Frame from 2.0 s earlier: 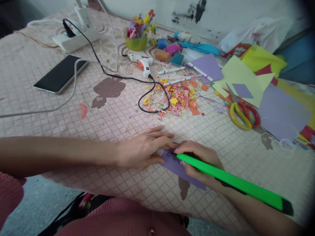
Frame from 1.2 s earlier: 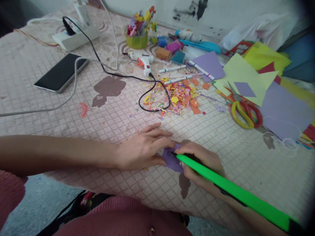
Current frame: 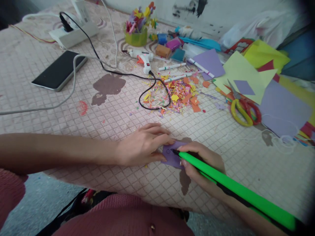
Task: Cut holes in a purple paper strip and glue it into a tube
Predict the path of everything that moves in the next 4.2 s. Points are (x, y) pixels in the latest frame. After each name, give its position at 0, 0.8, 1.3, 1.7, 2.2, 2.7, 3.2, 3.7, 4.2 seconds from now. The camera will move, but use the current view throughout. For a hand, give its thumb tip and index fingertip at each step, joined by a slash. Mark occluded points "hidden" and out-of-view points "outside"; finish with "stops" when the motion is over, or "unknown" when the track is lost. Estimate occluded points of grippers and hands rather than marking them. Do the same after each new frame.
left hand: (170, 159)/(173, 144) (172, 163)/(176, 146) stops

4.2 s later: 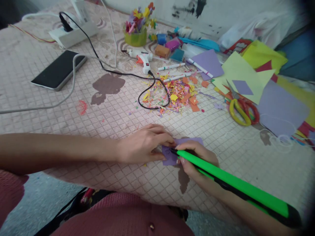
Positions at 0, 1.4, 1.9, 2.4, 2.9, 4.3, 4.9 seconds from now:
purple paper strip with holes: (179, 151) (178, 151) (181, 153) (182, 154) (187, 153) (184, 149) (182, 144)
green utility knife: (233, 184) (234, 183) (244, 160) (233, 151) (264, 153) (262, 124) (243, 135)
left hand: (168, 158)/(175, 147) (168, 158)/(175, 148) (169, 157)/(175, 146) (169, 147)/(168, 150) (163, 116)/(163, 119) (167, 156)/(179, 141) (162, 131)/(175, 125)
right hand: (181, 157)/(177, 151) (181, 155)/(177, 151) (197, 144)/(196, 139) (193, 139)/(191, 136) (218, 132)/(219, 127) (237, 109)/(225, 109) (217, 117)/(219, 113)

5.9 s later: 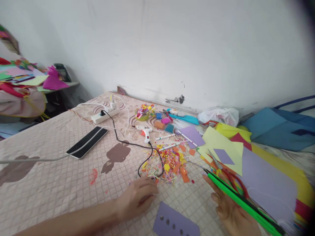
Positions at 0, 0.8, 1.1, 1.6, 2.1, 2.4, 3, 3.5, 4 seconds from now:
purple paper strip with holes: (176, 225) (176, 225) (176, 225) (178, 231) (172, 208) (168, 206) (171, 202) (171, 193) (172, 194)
green utility knife: (241, 202) (213, 196) (210, 194) (213, 191) (215, 189) (212, 179) (213, 187) stops
left hand: (153, 197)/(162, 197) (154, 197)/(162, 199) (154, 198)/(161, 200) outside/(171, 207) (162, 215)/(167, 193) (159, 210)/(164, 191) (160, 212)/(163, 188) (159, 203)/(162, 186) (158, 201)/(161, 187)
right hand: (240, 190)/(221, 175) (212, 188)/(208, 179) (209, 194)/(209, 174) (210, 196)/(211, 173) (211, 196)/(213, 174) (213, 188)/(211, 168) (187, 202)/(185, 188) (185, 219)/(185, 192) (185, 213)/(182, 196)

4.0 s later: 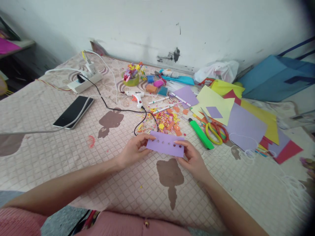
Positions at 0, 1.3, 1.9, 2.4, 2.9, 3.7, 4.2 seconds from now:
purple paper strip with holes: (166, 144) (165, 145) (163, 146) (163, 149) (163, 152) (162, 155) (162, 157)
left hand: (153, 150)/(156, 140) (152, 153)/(153, 146) (156, 155)/(155, 149) (157, 152)/(154, 149) (157, 154)/(155, 140) (156, 153)/(158, 154) (155, 156)/(159, 156)
right hand: (177, 155)/(174, 145) (176, 154)/(177, 146) (175, 152)/(176, 152) (172, 154)/(175, 155) (172, 155)/(173, 144) (171, 155)/(170, 153) (171, 157)/(170, 157)

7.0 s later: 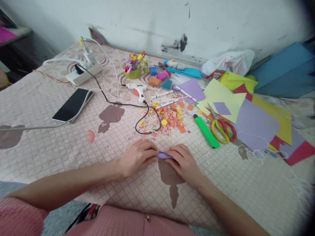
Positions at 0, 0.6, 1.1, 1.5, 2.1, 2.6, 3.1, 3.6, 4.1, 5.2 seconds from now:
purple paper strip with holes: (163, 155) (162, 158) (162, 156) (163, 153) (136, 130) (118, 107) (113, 108) (130, 126) (131, 134) (128, 138)
white hot glue gun: (139, 89) (139, 89) (139, 89) (139, 89) (139, 89) (137, 90) (137, 91) (128, 87) stops
left hand: (157, 157)/(159, 156) (158, 158)/(160, 156) (159, 158)/(160, 155) (157, 156)/(158, 149) (133, 139)/(131, 137) (116, 106)/(122, 109) (111, 110)/(114, 114) (123, 132)/(128, 124) (132, 138)/(136, 135) (131, 137)/(135, 139)
right hand: (167, 159)/(164, 156) (163, 161)/(162, 154) (167, 158)/(164, 154) (168, 156)/(169, 150) (175, 147)/(172, 141) (143, 96)/(145, 95) (138, 90)/(141, 89) (139, 114)/(138, 112) (141, 121)/(143, 121) (134, 130)/(137, 127)

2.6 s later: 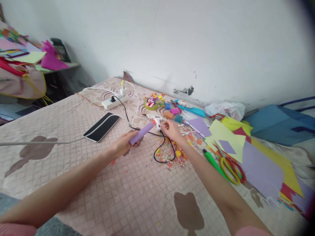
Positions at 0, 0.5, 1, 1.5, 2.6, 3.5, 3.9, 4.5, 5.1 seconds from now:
purple paper strip with holes: (142, 133) (141, 134) (154, 153) (154, 161) (151, 165) (140, 143) (139, 142) (140, 146) (141, 146)
white hot glue gun: (157, 121) (156, 121) (156, 120) (156, 120) (156, 120) (156, 120) (162, 116) (171, 143) (164, 153)
left hand: (141, 133)/(144, 135) (139, 137)/(139, 140) (149, 158)/(150, 150) (159, 166)/(158, 162) (158, 164)/(158, 167) (145, 142)/(146, 142) (142, 140)/(145, 140) (146, 144)/(145, 142) (147, 145)/(145, 145)
right hand: (161, 126)/(162, 125) (158, 120)/(159, 119) (167, 145)/(161, 142) (164, 150)/(163, 150) (157, 157)/(158, 155) (157, 124)/(161, 124) (163, 122)/(165, 122) (170, 153)/(173, 160) (163, 160)/(164, 162)

